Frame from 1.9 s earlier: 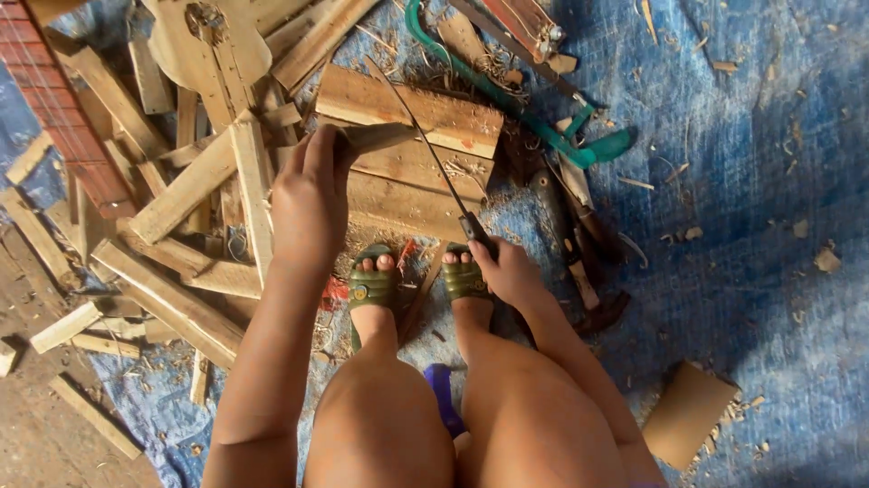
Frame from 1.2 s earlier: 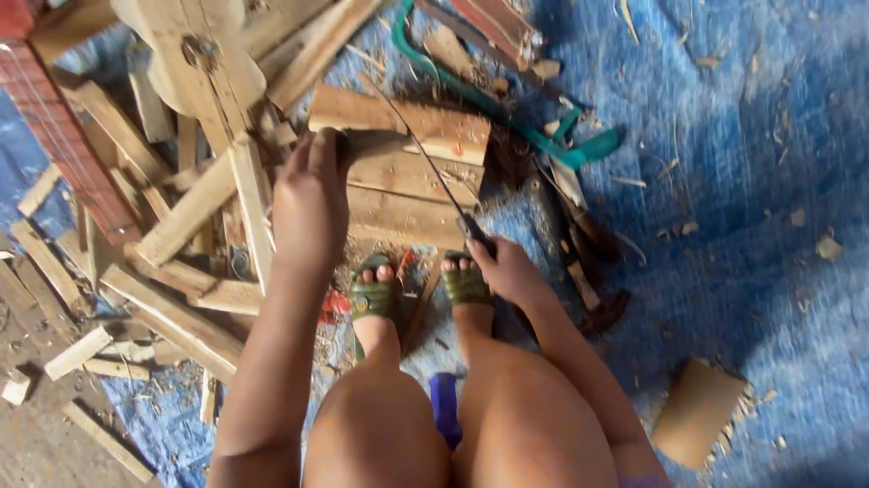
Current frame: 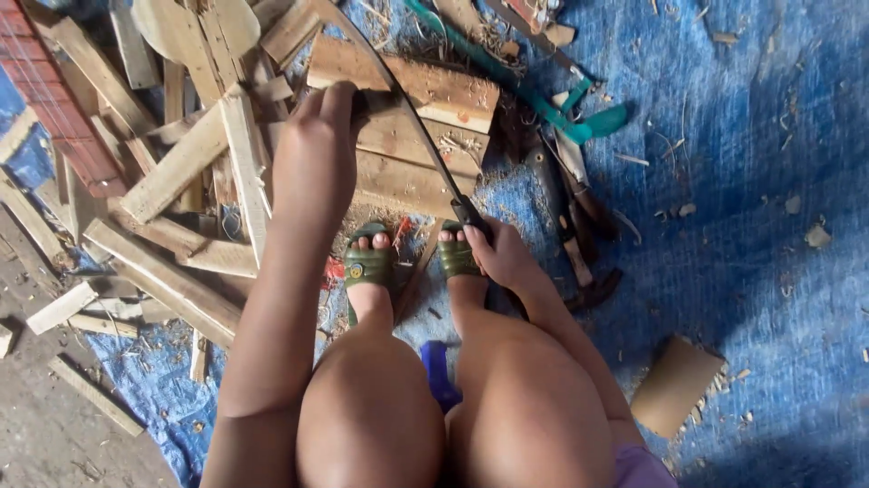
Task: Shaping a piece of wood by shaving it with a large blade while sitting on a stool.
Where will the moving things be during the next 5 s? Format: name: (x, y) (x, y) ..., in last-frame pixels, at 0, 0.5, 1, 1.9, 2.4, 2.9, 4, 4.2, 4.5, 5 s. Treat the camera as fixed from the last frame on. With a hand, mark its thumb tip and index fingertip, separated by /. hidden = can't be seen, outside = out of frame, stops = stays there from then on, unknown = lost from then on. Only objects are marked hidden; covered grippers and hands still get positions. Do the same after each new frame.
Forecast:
long curved machete with black handle: (421, 129) (423, 139) (420, 122) (433, 125) (428, 122) (437, 124) (390, 157) (431, 149) (431, 144) (443, 121)
left hand: (367, 124)/(348, 98) (361, 126)/(334, 101) (323, 124)/(334, 83) (344, 116)/(345, 76) (336, 119)/(334, 82) (367, 119)/(354, 94) (330, 137)/(309, 114) (334, 133)/(316, 110) (340, 124)/(293, 89) (360, 95)/(318, 71)
right hand: (471, 223)/(469, 249) (473, 214)/(472, 224) (464, 217)/(471, 239) (469, 232)/(476, 263) (477, 222)/(489, 247) (484, 223)/(482, 255) (466, 234)/(475, 236) (474, 229)/(477, 231) (472, 225)/(468, 233) (470, 222)/(465, 243)

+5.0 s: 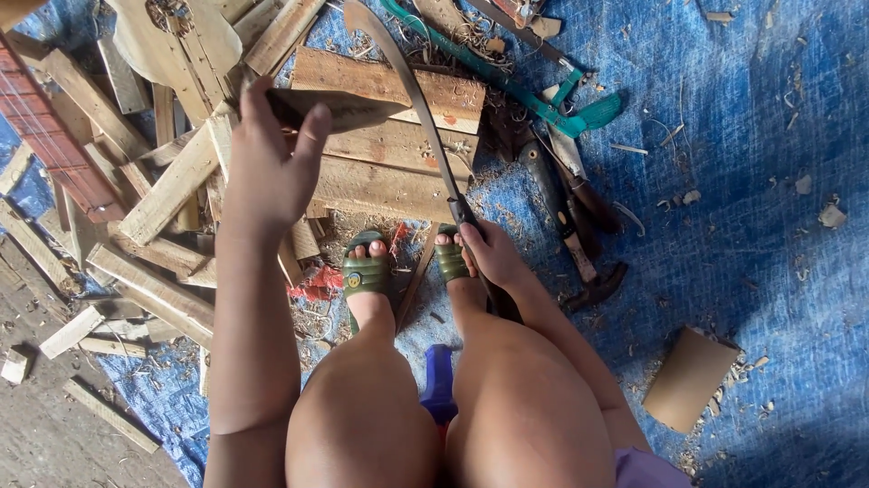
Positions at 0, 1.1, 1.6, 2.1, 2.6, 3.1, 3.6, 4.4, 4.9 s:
long curved machete with black handle: (426, 125) (405, 120) (413, 121) (415, 130) (391, 131) (393, 123) (414, 128) (414, 138) (399, 130)
tapered pointed wood piece: (337, 110) (361, 97) (356, 102) (362, 104) (337, 111) (344, 108) (356, 108) (349, 115) (338, 116)
left hand: (327, 109)/(287, 87) (356, 98)/(315, 92) (346, 102)/(308, 98) (352, 105)/(316, 104) (333, 122)/(291, 106) (342, 115)/(301, 98) (344, 108)/(308, 99) (337, 123)/(305, 104) (324, 125)/(290, 120)

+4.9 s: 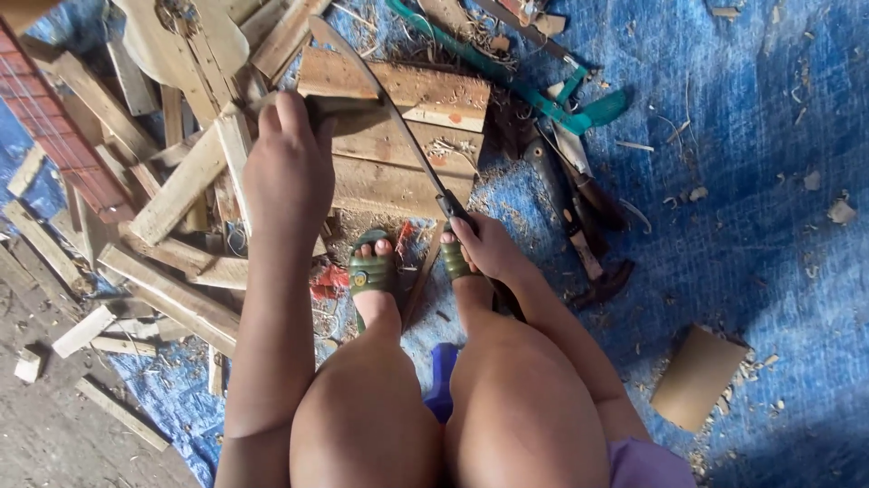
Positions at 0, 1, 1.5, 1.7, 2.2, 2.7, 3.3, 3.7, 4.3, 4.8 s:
tapered pointed wood piece: (344, 113) (357, 109) (360, 112) (356, 111) (352, 112) (362, 113) (359, 109) (353, 109) (356, 112) (340, 112)
left hand: (330, 121)/(297, 116) (357, 112)/(320, 108) (351, 113)/(306, 69) (346, 115)/(293, 61) (349, 114)/(318, 59) (355, 114)/(330, 60) (358, 109)/(332, 52) (343, 114)/(317, 56) (339, 113)/(319, 62) (332, 116)/(307, 93)

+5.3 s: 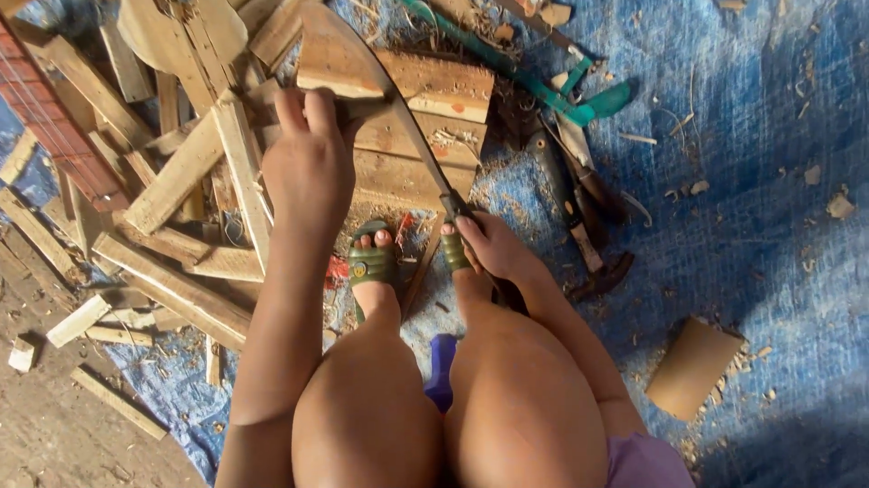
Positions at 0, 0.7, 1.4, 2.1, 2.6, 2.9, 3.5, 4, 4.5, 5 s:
long curved machete with black handle: (409, 122) (395, 124) (421, 122) (420, 121) (445, 127) (460, 121) (466, 114) (464, 124) (463, 124) (468, 119)
tapered pointed wood piece: (357, 107) (351, 115) (367, 107) (375, 102) (329, 144) (334, 200) (285, 192) (289, 201) stops
left hand: (365, 120)/(324, 107) (346, 125)/(311, 109) (361, 110)/(327, 108) (380, 98)/(342, 101) (319, 162)/(278, 161) (306, 235)/(302, 242) (293, 236)/(297, 243) (231, 310)/(187, 320) (253, 324)/(207, 322) (195, 321)/(214, 314)
right hand: (459, 213)/(458, 245) (458, 216)/(459, 234) (462, 210)/(466, 236) (458, 218)/(462, 242) (473, 215)/(468, 236) (478, 210)/(477, 231) stops

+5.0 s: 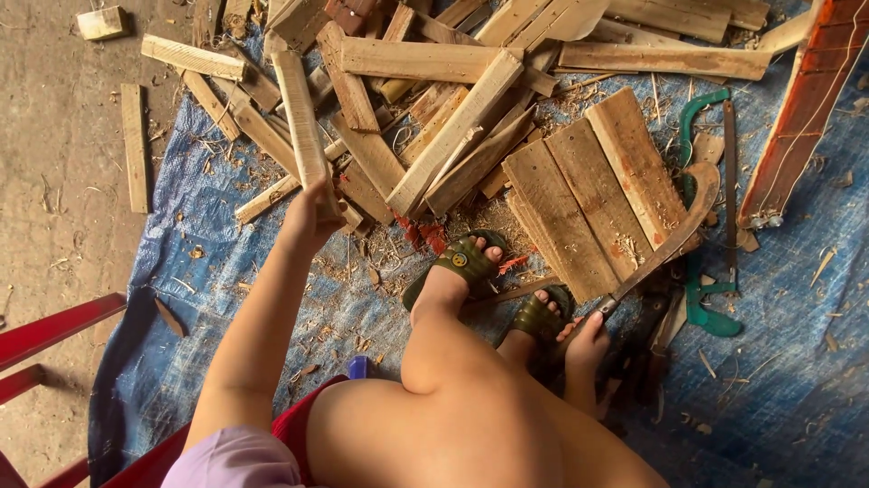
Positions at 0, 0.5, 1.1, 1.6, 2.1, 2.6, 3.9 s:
long curved machete with black handle: (660, 255) (659, 260) (650, 260) (559, 199) (561, 185) (593, 197) (595, 209)
long pale wooden slat: (304, 129) (429, 123) (538, 196) (568, 172) (558, 163) (547, 158) (554, 162)
left hand: (327, 177)/(336, 183) (379, 226)/(372, 205) (526, 218)/(530, 193) (607, 178)/(572, 163) (603, 158)/(564, 161) (590, 158)/(551, 160) (608, 157)/(602, 124)
right hand: (599, 313)/(570, 321) (599, 317)/(571, 324) (590, 324)/(570, 336) (572, 311)/(563, 316) (578, 292)/(564, 307) (582, 278)/(563, 292) (575, 283)/(566, 308)

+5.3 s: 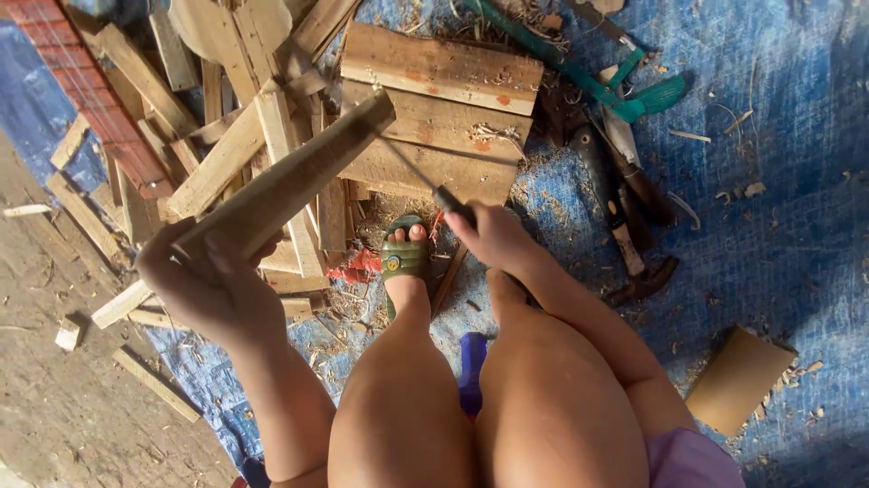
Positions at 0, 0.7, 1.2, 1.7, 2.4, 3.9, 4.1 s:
long curved machete with black handle: (401, 155) (461, 128) (447, 125) (405, 134) (429, 131) (399, 136) (390, 144)
long pale wooden slat: (288, 183) (293, 185) (328, 165) (354, 161) (379, 142) (377, 125) (384, 124)
left hand: (198, 235)/(185, 231) (166, 261)/(154, 246) (258, 199)/(208, 177) (343, 226)/(285, 167) (364, 185)/(304, 175) (357, 184)/(306, 165) (361, 174)/(306, 153)
right hand: (450, 217)/(459, 235) (486, 197)/(487, 212) (485, 206)/(485, 222) (469, 220)/(473, 238) (486, 203)/(487, 223) (478, 215)/(483, 218) (481, 232)/(486, 231)

